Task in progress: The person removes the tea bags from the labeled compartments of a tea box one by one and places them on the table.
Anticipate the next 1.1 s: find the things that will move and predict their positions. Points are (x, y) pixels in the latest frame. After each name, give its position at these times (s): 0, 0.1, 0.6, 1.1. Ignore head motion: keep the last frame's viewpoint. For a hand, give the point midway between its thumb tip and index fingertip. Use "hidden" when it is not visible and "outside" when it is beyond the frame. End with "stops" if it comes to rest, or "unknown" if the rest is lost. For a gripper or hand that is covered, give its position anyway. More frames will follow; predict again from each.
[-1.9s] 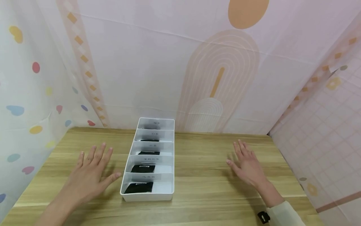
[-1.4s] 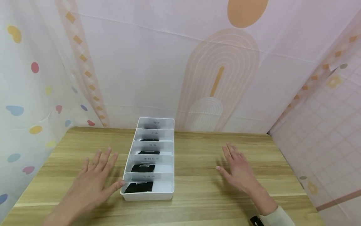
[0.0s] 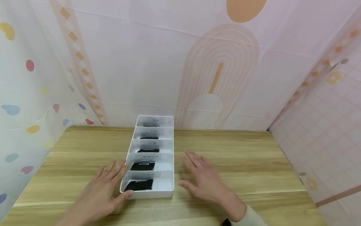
right hand: (173, 168) (168, 170) (152, 176) (141, 183)

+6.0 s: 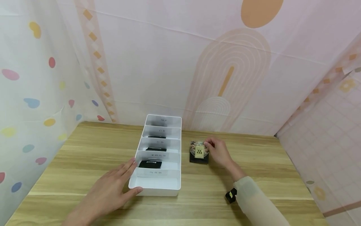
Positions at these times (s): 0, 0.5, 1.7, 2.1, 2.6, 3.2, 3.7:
right hand: (195, 143) (195, 145) (197, 144) (197, 139) (195, 141) (183, 146) (167, 154)

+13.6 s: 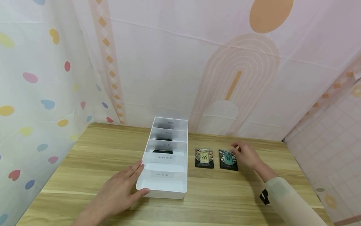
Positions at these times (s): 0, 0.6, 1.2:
right hand: (222, 147) (211, 144) (191, 144)

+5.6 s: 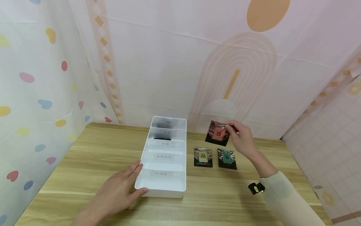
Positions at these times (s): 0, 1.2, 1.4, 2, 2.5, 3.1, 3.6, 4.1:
black tea bag with red label: hidden (252, 155) (252, 158) (251, 160) stops

